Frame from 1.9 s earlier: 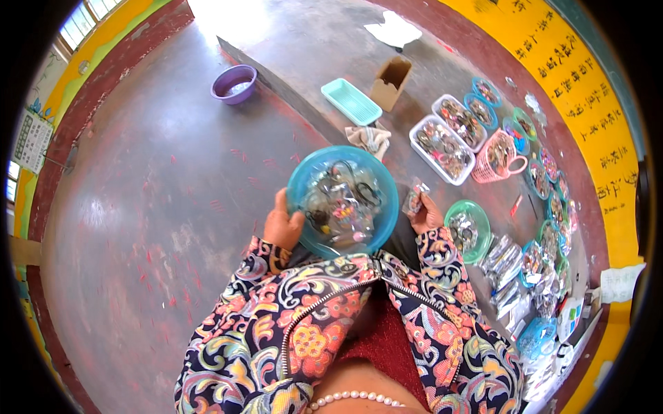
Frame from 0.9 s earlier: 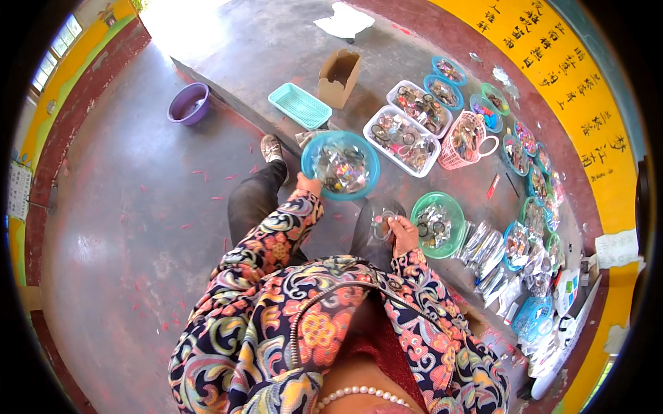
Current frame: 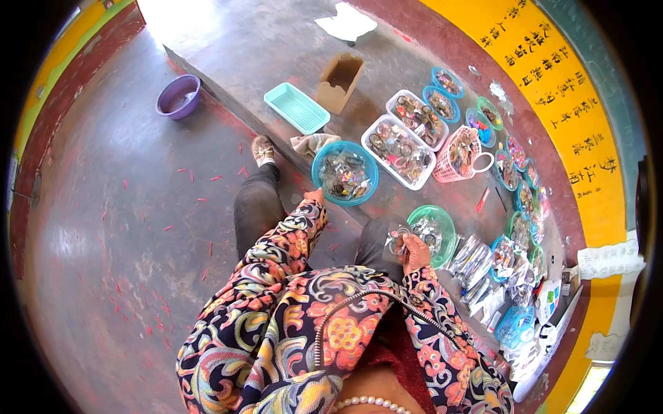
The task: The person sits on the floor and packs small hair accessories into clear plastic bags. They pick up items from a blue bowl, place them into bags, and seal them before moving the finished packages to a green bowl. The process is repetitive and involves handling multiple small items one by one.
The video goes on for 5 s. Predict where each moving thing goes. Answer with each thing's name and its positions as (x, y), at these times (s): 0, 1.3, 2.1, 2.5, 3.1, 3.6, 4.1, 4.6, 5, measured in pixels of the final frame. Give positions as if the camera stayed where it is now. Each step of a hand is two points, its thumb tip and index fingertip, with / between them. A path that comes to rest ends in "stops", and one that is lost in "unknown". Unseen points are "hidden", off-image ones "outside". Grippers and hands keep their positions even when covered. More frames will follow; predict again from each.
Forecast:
clear bag with a thin hair tie: (398, 241) (361, 243) (366, 245) (371, 235) (363, 234) (363, 237) (364, 241) (351, 227) (437, 244)
left hand: (324, 195)/(317, 192) (355, 248)/(354, 244) (352, 248)/(354, 245) (354, 238)/(358, 238) (356, 237)/(355, 233) (354, 237)/(356, 235) (353, 234)/(356, 235) (339, 224)/(345, 225) (313, 226)/(317, 231)
right hand: (408, 235)/(403, 239) (368, 241)/(362, 236) (378, 238)/(373, 237) (404, 213)/(390, 214) (377, 232)/(368, 234) (381, 228)/(374, 229) (377, 229)/(373, 226) (367, 239)/(363, 236) (445, 246)/(442, 243)

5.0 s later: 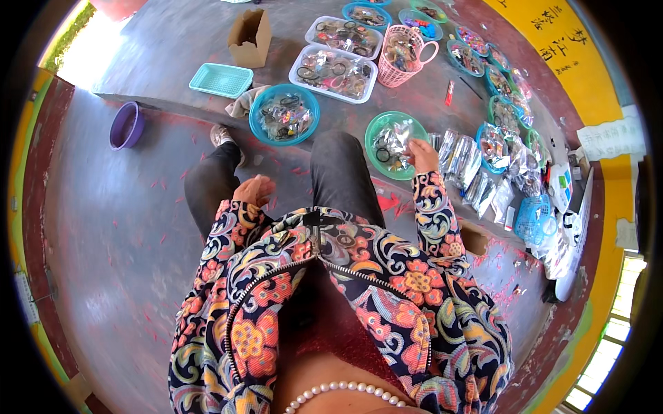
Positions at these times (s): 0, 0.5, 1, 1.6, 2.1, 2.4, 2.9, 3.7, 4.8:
left hand: (258, 176)/(267, 180) (261, 182)/(268, 185) (268, 177)/(273, 185) (276, 177)/(281, 183) (281, 179)/(287, 187) (279, 177)/(285, 184) (271, 168)/(273, 171) (265, 168)/(267, 168) (270, 171)/(273, 170)
right hand: (410, 143)/(407, 141) (417, 144)/(412, 145) (395, 111)/(389, 115) (314, 116)/(317, 105) (323, 111)/(322, 115) (319, 104)/(317, 103) (302, 153)/(299, 150) (296, 159)/(298, 160) (292, 165)/(290, 164)

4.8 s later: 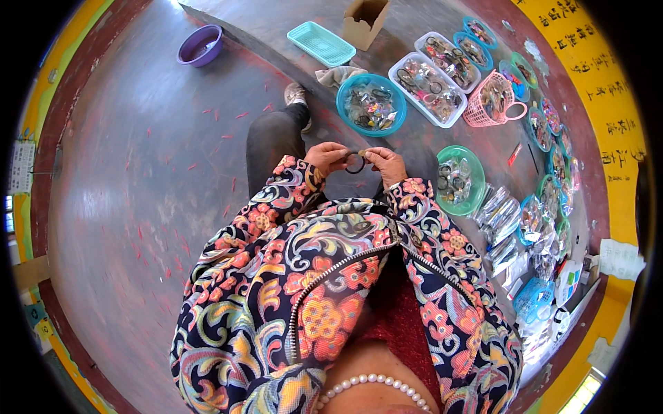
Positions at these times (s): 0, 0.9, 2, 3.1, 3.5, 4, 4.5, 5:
clear bag with a thick black hair tie: (354, 162) (353, 169) (354, 163) (350, 168) (346, 158) (350, 153) (349, 148) (455, 190)
right hand: (366, 154)/(364, 153) (366, 153)/(364, 154) (362, 159)/(360, 158) (356, 162)/(357, 162) (359, 160)/(358, 162) (360, 159)/(358, 162) (369, 155)/(366, 155) (463, 193)/(460, 195)

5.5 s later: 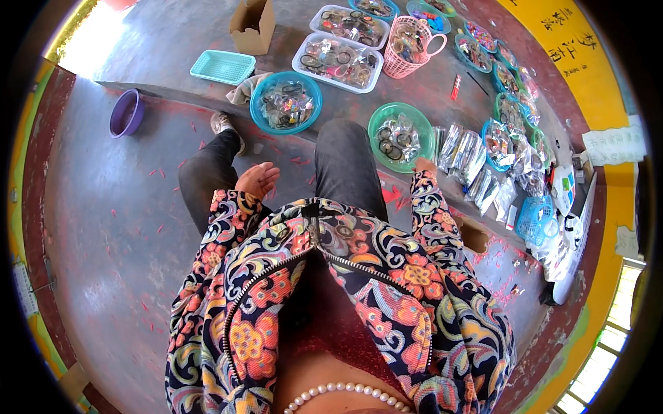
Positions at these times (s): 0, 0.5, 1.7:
left hand: (262, 164)/(269, 166) (266, 165)/(273, 166) (276, 164)/(282, 166)
right hand: (416, 166)/(417, 163) (338, 94)/(337, 91) (304, 109)/(301, 104)

